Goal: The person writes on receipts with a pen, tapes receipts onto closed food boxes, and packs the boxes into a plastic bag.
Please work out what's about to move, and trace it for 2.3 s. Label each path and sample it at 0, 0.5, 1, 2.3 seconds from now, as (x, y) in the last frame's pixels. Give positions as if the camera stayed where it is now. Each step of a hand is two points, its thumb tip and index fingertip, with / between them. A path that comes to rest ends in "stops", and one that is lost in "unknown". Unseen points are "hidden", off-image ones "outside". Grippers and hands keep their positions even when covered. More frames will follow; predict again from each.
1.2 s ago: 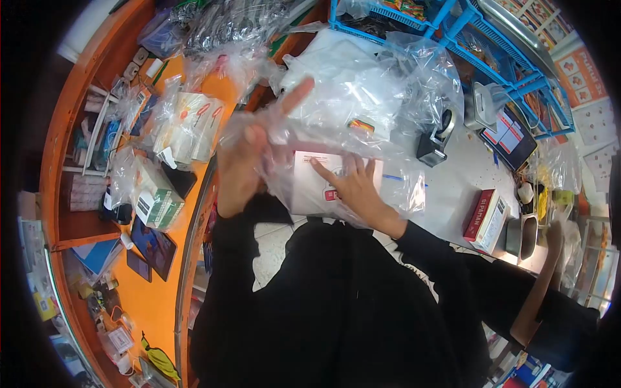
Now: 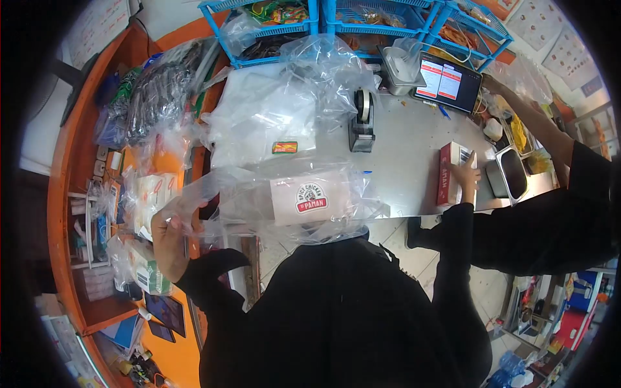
clear plastic bag: (272, 202) (239, 205) (272, 210) (239, 196)
red and white food box with receipt: (455, 175) (376, 157) (271, 233) (206, 226)
left hand: (177, 218)/(196, 206) (190, 209)/(209, 176) (197, 196)/(212, 183) (153, 181)/(181, 181)
right hand: (443, 164)/(474, 151) (371, 216)/(348, 127) (298, 241)/(263, 206) (378, 174)/(351, 148)

